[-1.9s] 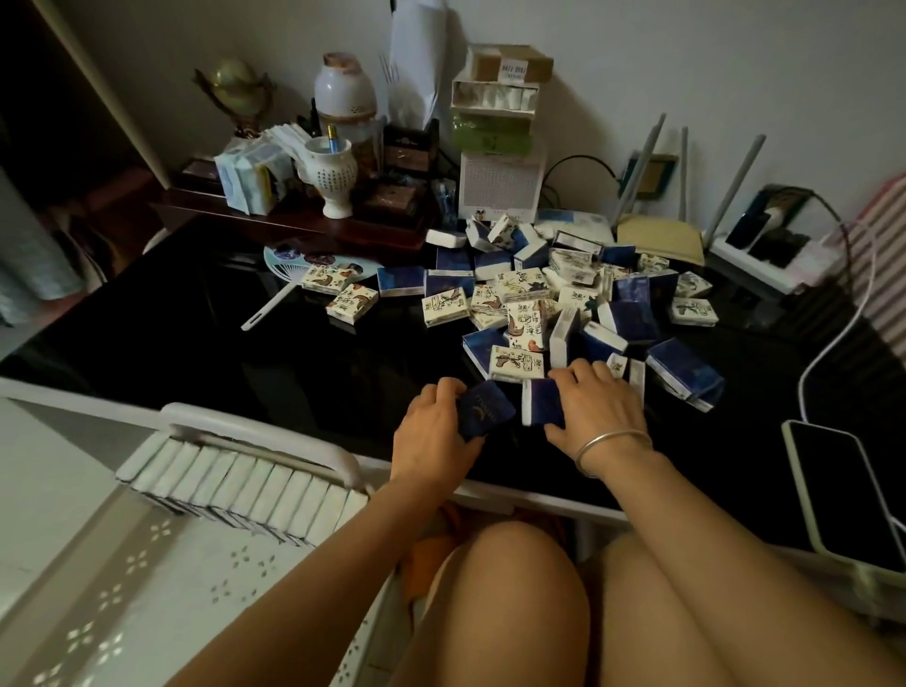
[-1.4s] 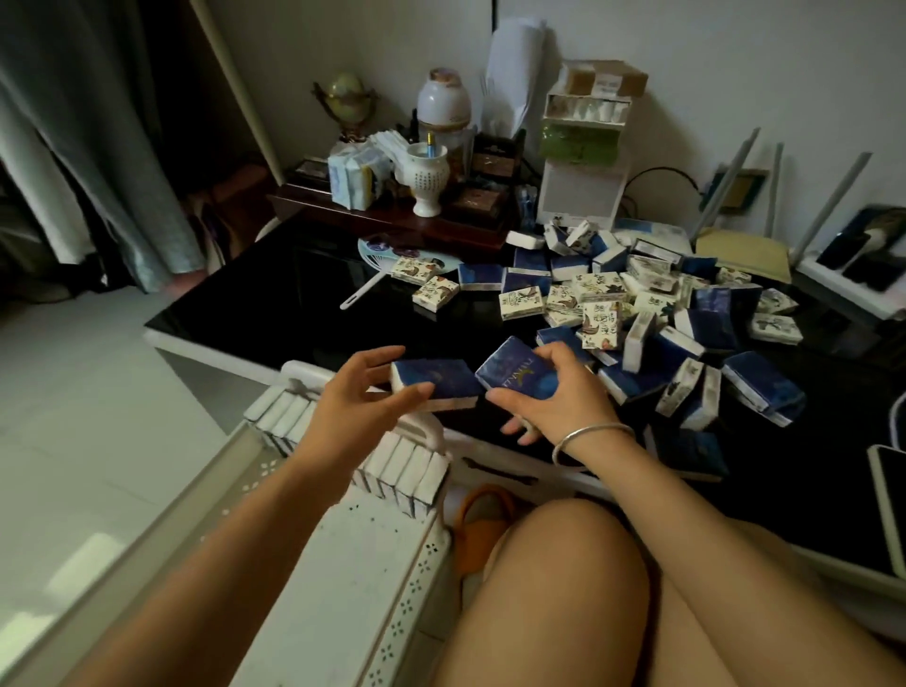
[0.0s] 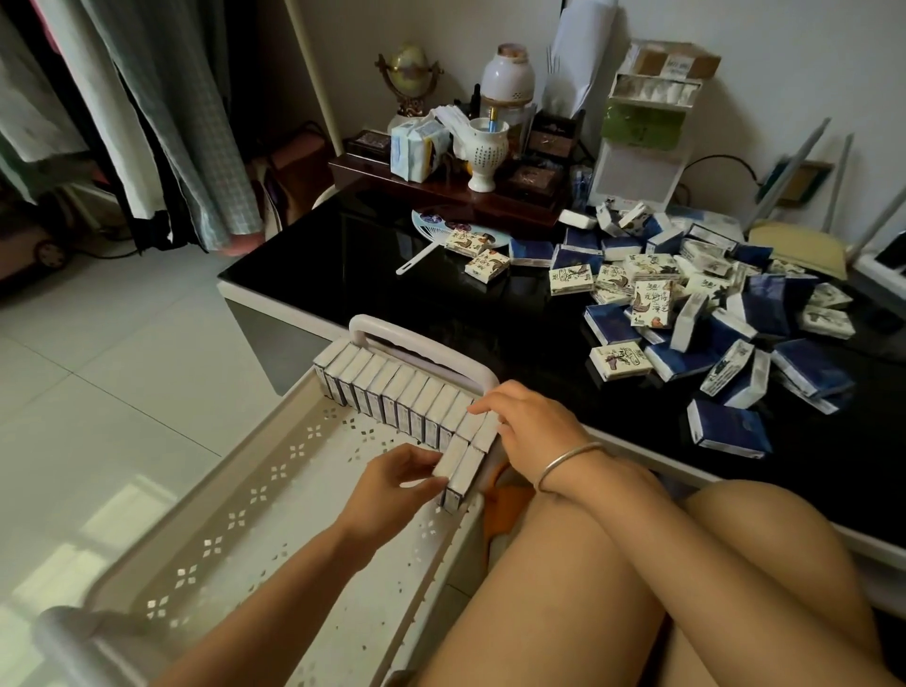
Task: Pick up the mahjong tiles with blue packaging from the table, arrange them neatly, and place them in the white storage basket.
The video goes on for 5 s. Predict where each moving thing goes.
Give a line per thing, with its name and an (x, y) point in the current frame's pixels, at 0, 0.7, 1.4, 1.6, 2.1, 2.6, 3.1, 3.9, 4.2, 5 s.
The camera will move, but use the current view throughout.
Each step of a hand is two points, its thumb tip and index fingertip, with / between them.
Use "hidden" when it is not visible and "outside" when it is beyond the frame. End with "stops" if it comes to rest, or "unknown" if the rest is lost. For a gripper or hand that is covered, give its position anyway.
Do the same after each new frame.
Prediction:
blue tissue pack: (679, 358) (679, 358) (679, 358) (680, 368) (634, 356) (555, 349) (408, 371) (366, 436) (411, 445) (413, 449)
blue tissue pack: (728, 428) (728, 428) (724, 424) (744, 409) (721, 371) (646, 355) (492, 361) (410, 438) (425, 447) (423, 466)
left hand: (443, 481)/(443, 466) (481, 425)/(476, 410) (675, 385)/(688, 344) (687, 382)/(674, 350) (641, 377)/(632, 328) (548, 385)/(539, 319) (384, 379)/(400, 360) (355, 434)/(357, 414) (401, 446)/(414, 429) (403, 440)/(409, 431)
right hand: (506, 424)/(467, 404) (610, 394)/(584, 379) (700, 432)/(737, 408) (718, 409)/(752, 415) (700, 399)/(730, 367) (650, 372)/(652, 328) (495, 379)/(500, 361) (385, 453)/(415, 418) (407, 460)/(418, 399) (422, 435)/(436, 419)

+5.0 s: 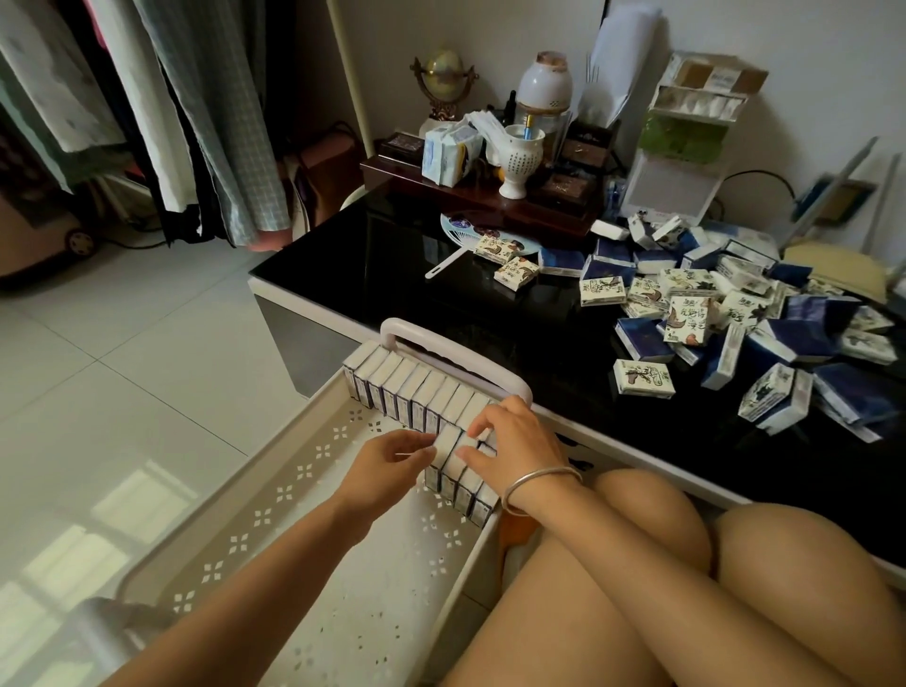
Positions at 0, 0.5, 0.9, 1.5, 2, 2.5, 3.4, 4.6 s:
blue tissue pack: (643, 339) (643, 339) (638, 333) (632, 325) (605, 318) (428, 371) (408, 444) (424, 448)
blue tissue pack: hidden hidden hidden (750, 334) (677, 332) (508, 377) (445, 386) (404, 421)
left hand: (433, 447)/(438, 437) (633, 352)/(635, 354) (668, 343)/(669, 338) (643, 352)/(614, 304) (627, 352)/(582, 292) (424, 350)/(424, 345) (415, 458)/(405, 428) (415, 442)/(401, 425)
right hand: (453, 443)/(467, 427) (660, 379)/(653, 375) (778, 413)/(764, 406) (721, 353)/(752, 328) (691, 322)/(689, 327) (524, 366)/(515, 360) (464, 379)/(459, 386) (414, 440)/(398, 419)

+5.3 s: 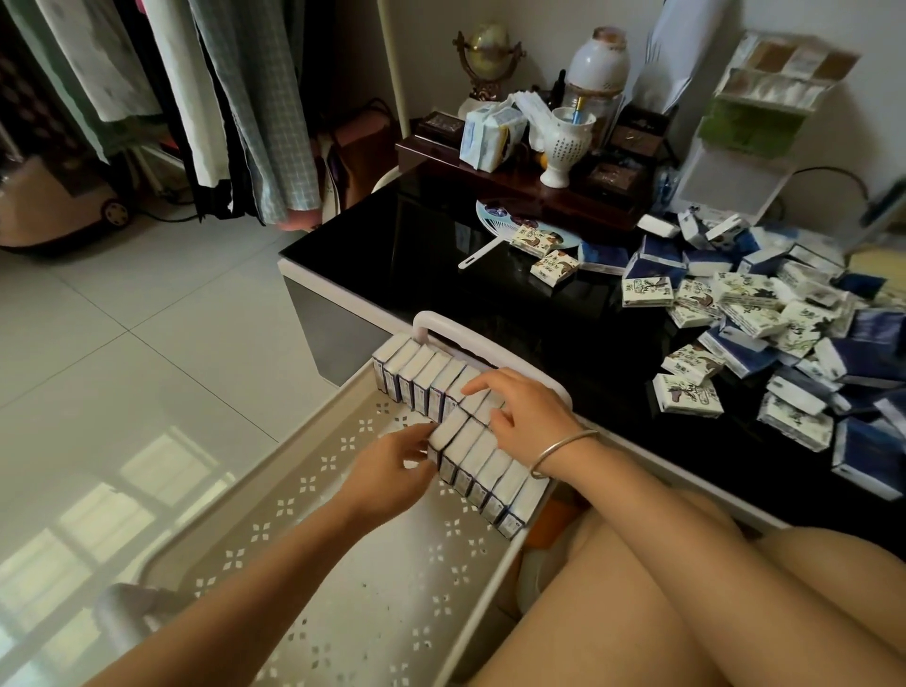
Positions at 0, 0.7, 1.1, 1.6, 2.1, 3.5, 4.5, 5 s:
blue tissue pack: (603, 258) (603, 258) (603, 258) (617, 261) (600, 266) (367, 401) (429, 424) (426, 426)
blue tissue pack: (653, 271) (653, 271) (653, 271) (649, 265) (642, 264) (473, 369) (409, 376) (411, 422)
left hand: (430, 454)/(448, 428) (417, 408)/(437, 382) (598, 308)/(618, 299) (601, 271)/(614, 229) (599, 276)/(593, 247) (360, 359)/(359, 407) (428, 410)/(432, 426) (424, 429)/(383, 425)
right hand: (497, 404)/(464, 388) (532, 384)/(496, 375) (659, 347)/(636, 328) (671, 272)/(659, 250) (652, 261)/(660, 256) (481, 350)/(486, 354) (433, 365)/(403, 343) (425, 407)/(397, 413)

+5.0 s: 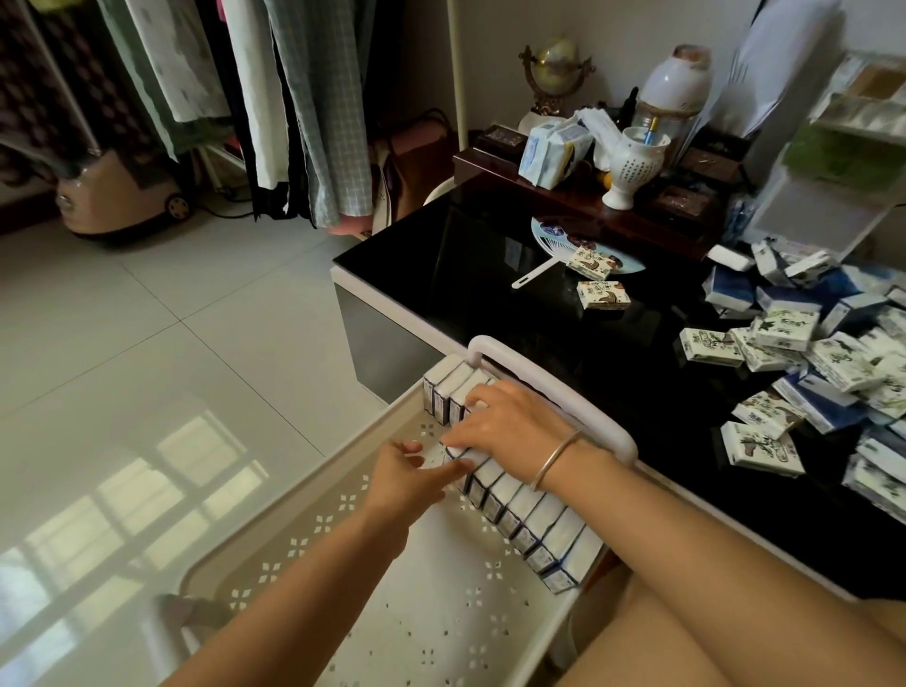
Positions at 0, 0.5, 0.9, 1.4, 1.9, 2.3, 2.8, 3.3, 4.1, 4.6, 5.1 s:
blue tissue pack: (819, 401) (819, 401) (819, 401) (819, 401) (829, 417) (828, 435) (833, 455) (766, 333) (442, 423) (454, 427) (446, 429)
blue tissue pack: (894, 455) (894, 455) (894, 455) (894, 455) outside outside outside (822, 411) (513, 364) (440, 388) (437, 424)
left hand: (471, 459)/(427, 448) (467, 447)/(452, 482) (708, 416)/(697, 437) (851, 432)/(861, 419) (820, 456)/(834, 440) (808, 415)/(818, 397) (832, 459)/(842, 410) (765, 335)/(721, 327) (444, 433)/(442, 413) (452, 433)/(451, 422) (451, 433)/(417, 442)
right hand: (474, 436)/(443, 438) (539, 411)/(489, 379) (762, 430)/(716, 397) outside outside outside outside (801, 425)/(819, 368) (525, 365)/(523, 341) (467, 379)/(450, 360) (472, 426)/(448, 418)

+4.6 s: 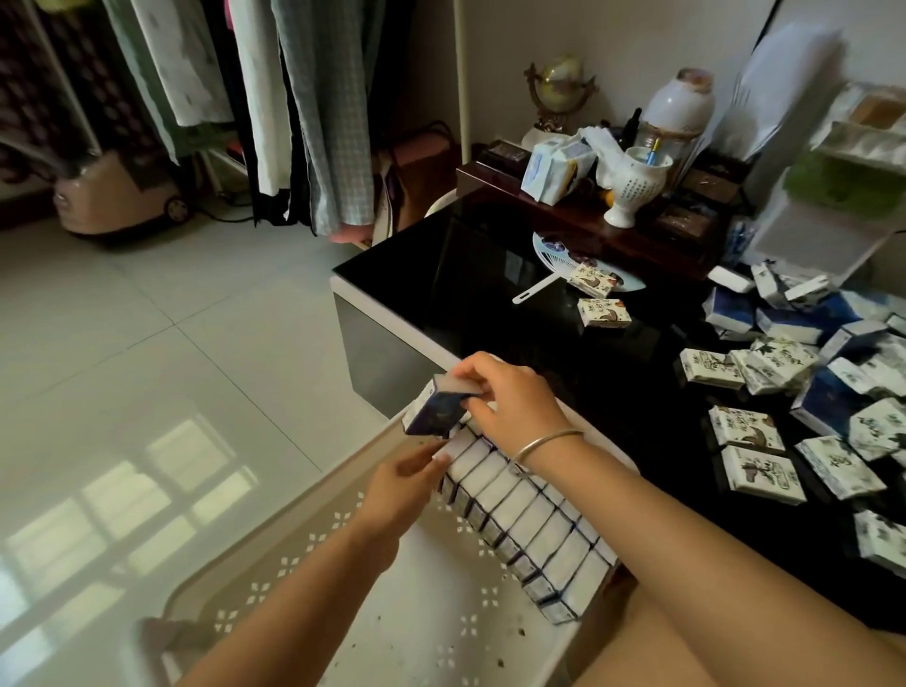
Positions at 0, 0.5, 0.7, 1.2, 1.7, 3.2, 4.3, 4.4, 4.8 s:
blue tissue pack: (439, 405) (434, 441) stops
blue tissue pack: (828, 404) (828, 404) (828, 404) (828, 404) (828, 404) (775, 415) (419, 413) (416, 415) (419, 432)
blue tissue pack: outside outside outside outside outside outside (483, 362) (463, 357) (406, 397)
left hand: (449, 451)/(448, 439) (448, 451)/(413, 459) (441, 450)/(426, 475) (666, 431)/(650, 454) (886, 482)/(898, 459) (780, 454)/(753, 408) (405, 441)/(406, 423) (405, 448)/(411, 424) (416, 476)/(427, 449)
right hand: (467, 397)/(449, 377) (470, 444)/(445, 435) (484, 430)/(424, 396) (684, 408)/(652, 385) outside outside (500, 367)/(510, 339) (486, 362)/(490, 336) (432, 385)/(406, 370)

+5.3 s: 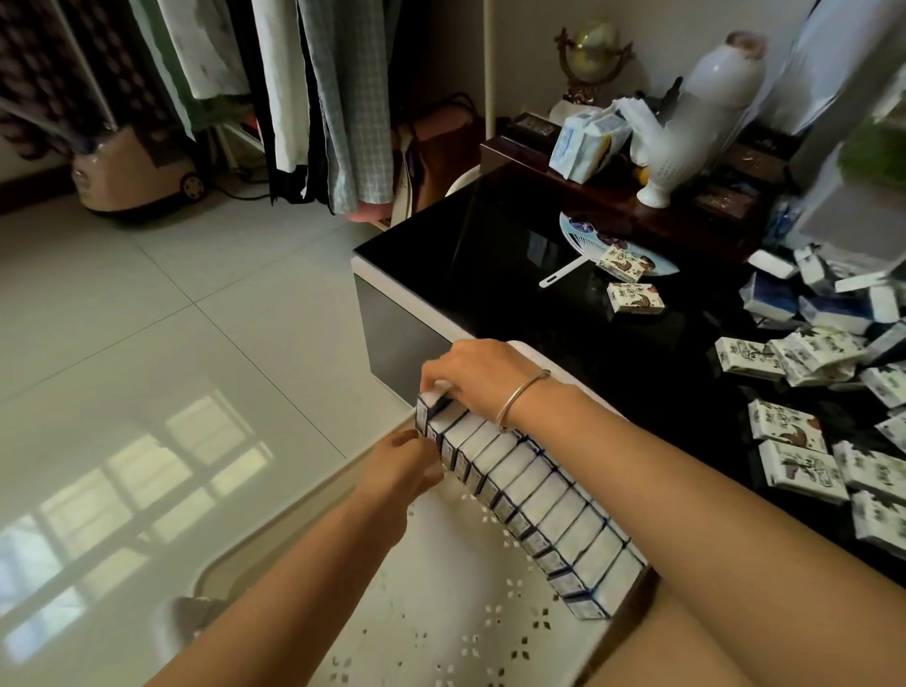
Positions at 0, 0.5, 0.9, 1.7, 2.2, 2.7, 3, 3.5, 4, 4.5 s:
blue tissue pack: outside outside outside outside outside outside (894, 414) (628, 416) (539, 539) (507, 599)
blue tissue pack: hidden hidden hidden outside outside outside outside (753, 468) (566, 620) (557, 611)
left hand: (442, 458)/(443, 449) (428, 455)/(454, 425) (412, 438)/(422, 421) outside outside outside (820, 378)/(872, 446) (579, 404)/(625, 457) (522, 579)/(497, 507) (528, 632)/(545, 564)
right hand: (452, 379)/(423, 379) (495, 402)/(435, 365) (533, 394)/(485, 362) outside outside outside outside (809, 413)/(739, 453) (555, 576)/(587, 568) (520, 626)/(567, 518)

